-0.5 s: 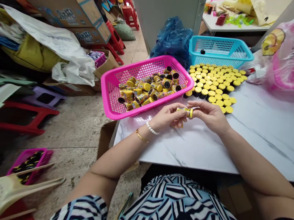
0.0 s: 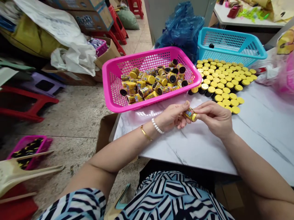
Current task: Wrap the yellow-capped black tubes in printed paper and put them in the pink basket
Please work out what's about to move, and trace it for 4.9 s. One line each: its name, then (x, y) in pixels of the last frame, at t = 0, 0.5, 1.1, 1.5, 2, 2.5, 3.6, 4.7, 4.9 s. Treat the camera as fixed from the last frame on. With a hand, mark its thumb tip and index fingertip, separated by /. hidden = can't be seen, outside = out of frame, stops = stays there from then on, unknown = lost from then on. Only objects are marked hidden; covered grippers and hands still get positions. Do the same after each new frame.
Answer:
yellow printed paper sleeve: hidden hidden hidden hidden hidden hidden (201, 106) (193, 111) (191, 110)
left hand: (192, 101)/(192, 116) (195, 105)/(189, 119) (194, 106)/(190, 120) (193, 107)/(192, 120) (177, 96)/(174, 90) (179, 116)/(178, 118) (190, 111)/(189, 111) (195, 114)/(189, 112) (195, 112)/(189, 114)
right hand: (194, 118)/(195, 113) (193, 121)/(193, 116) (194, 118)/(191, 117) (193, 119)/(190, 117) (223, 110)/(223, 105) (215, 110)/(221, 103) (198, 110)/(196, 106) (192, 115)/(192, 119) (190, 115)/(190, 118)

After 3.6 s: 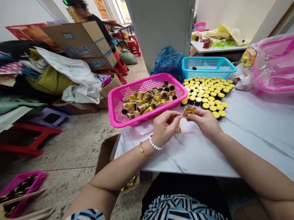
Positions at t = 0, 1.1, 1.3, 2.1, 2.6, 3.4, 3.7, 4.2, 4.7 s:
yellow-capped black tube: hidden hidden hidden (195, 118) (191, 109) (185, 116) (180, 116) (181, 115) (182, 116)
yellow printed paper sleeve: (189, 112) (184, 117) (182, 117) (181, 116) (180, 113) (179, 115) (177, 116) (179, 114) (180, 115)
left hand: (181, 117)/(180, 118) (185, 119)/(181, 119) (185, 118)/(181, 120) (179, 114)/(180, 115) (178, 111)/(176, 112) (183, 115)/(184, 111) (185, 119)/(184, 115) (184, 119)/(183, 113) (183, 117)/(183, 108)
right hand: (187, 116)/(186, 113) (183, 121)/(185, 125) (182, 121)/(183, 124) (198, 122)/(193, 114) (195, 111)/(194, 104) (187, 121)/(187, 112) (185, 120)/(182, 115) (185, 121)/(186, 114) (185, 115)/(184, 115)

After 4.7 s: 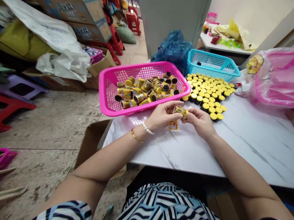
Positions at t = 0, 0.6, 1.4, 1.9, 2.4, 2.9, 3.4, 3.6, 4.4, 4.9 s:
yellow printed paper sleeve: (180, 111) (179, 117) hidden hidden hidden hidden hidden hidden hidden hidden
yellow printed paper sleeve: hidden hidden hidden hidden (179, 119) (180, 116) (186, 112) stops
left hand: (184, 114)/(184, 103) (185, 109)/(183, 118) (173, 121)/(174, 120) (173, 120)/(172, 118) (178, 117)/(178, 112) (177, 119)/(171, 124) (183, 110)/(180, 114) (185, 111)/(180, 114) (186, 113)/(181, 112) (184, 113)/(178, 106)
right hand: (185, 111)/(184, 111) (182, 122)/(183, 109) (211, 116)/(213, 111) (203, 116)/(205, 110) (181, 120)/(183, 122) (182, 118)/(184, 123) (188, 110)/(188, 116) (187, 112)/(187, 117) (189, 112)/(188, 118) (187, 115)/(186, 120)

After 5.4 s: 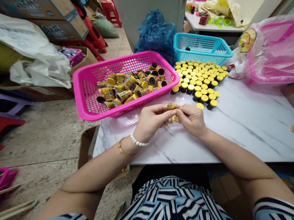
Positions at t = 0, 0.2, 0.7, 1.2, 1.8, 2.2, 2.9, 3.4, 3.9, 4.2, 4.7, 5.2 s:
yellow-capped black tube: (200, 107) (199, 107) (188, 101) (182, 108) (175, 106) (175, 106) (174, 107) (172, 111) (173, 109) (172, 108) (175, 111) (176, 115)
yellow printed paper sleeve: (173, 107) (175, 110) (174, 105) (175, 106) (170, 102) (172, 104) (174, 105) (171, 109) (174, 108) (173, 107) (175, 110) (177, 113)
left hand: (178, 111)/(176, 109) (174, 106)/(172, 113) (168, 99)/(165, 104) (170, 100)/(169, 108) (174, 108)/(168, 102) (173, 108)/(171, 102) (176, 114)/(175, 105) (175, 111)/(175, 105) (174, 106)/(172, 109) (173, 107)/(173, 106) (174, 102)/(172, 112) (174, 103)/(173, 114)
right hand: (176, 110)/(177, 118) (184, 109)/(189, 101) (187, 106)/(186, 94) (178, 114)/(180, 103) (180, 112)/(178, 99) (181, 111)/(176, 105) (177, 116)/(179, 104) (170, 117)/(172, 100) (178, 115)/(175, 110) (172, 116)/(171, 105) (176, 114)/(177, 108) (176, 118)/(175, 111)

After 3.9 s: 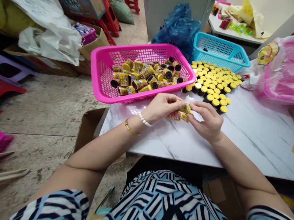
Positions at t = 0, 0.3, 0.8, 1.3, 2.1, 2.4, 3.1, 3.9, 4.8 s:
yellow-capped black tube: (185, 108) (185, 106) (186, 110) (186, 113) (185, 105) (186, 105) (184, 107) (185, 111) (160, 59)
yellow printed paper sleeve: (184, 107) (182, 105) (184, 108) (185, 112) (184, 105) (184, 104) (181, 108) (184, 111) (160, 59)
left hand: (190, 104)/(185, 107) (189, 105)/(187, 104) (191, 100)/(184, 110) (190, 101)/(185, 112) (188, 96)/(182, 106) (191, 105)/(184, 103) (186, 106)/(185, 100) (187, 98)/(182, 108) unknown
right hand: (189, 114)/(189, 108) (184, 114)/(184, 103) (189, 112)/(190, 107) (188, 116)/(188, 110) (187, 112)/(192, 100) (187, 112)/(191, 102) (187, 111)/(190, 102) (187, 113)/(187, 104) (196, 106)/(198, 106)

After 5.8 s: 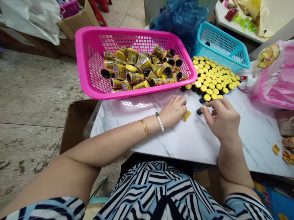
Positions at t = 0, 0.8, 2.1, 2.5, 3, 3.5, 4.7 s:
yellow-capped black tube: (200, 111) (205, 112) hidden (207, 108) (207, 108) (199, 104) (200, 104)
yellow printed paper sleeve: (186, 116) (189, 117) (193, 106) (190, 109) (185, 105) (186, 104) (190, 103)
left hand: (185, 112)/(183, 113) (192, 116)/(188, 119) (189, 105)/(184, 109) (188, 110)/(186, 109) (189, 108)/(184, 108) (186, 103)/(183, 104) (184, 98)/(183, 98)
right hand: (204, 108)/(207, 107) (202, 112)/(202, 110) (192, 110)/(192, 113) (190, 111)/(189, 113) (198, 110)/(202, 104) (204, 109)/(205, 99) (203, 110)/(209, 102)

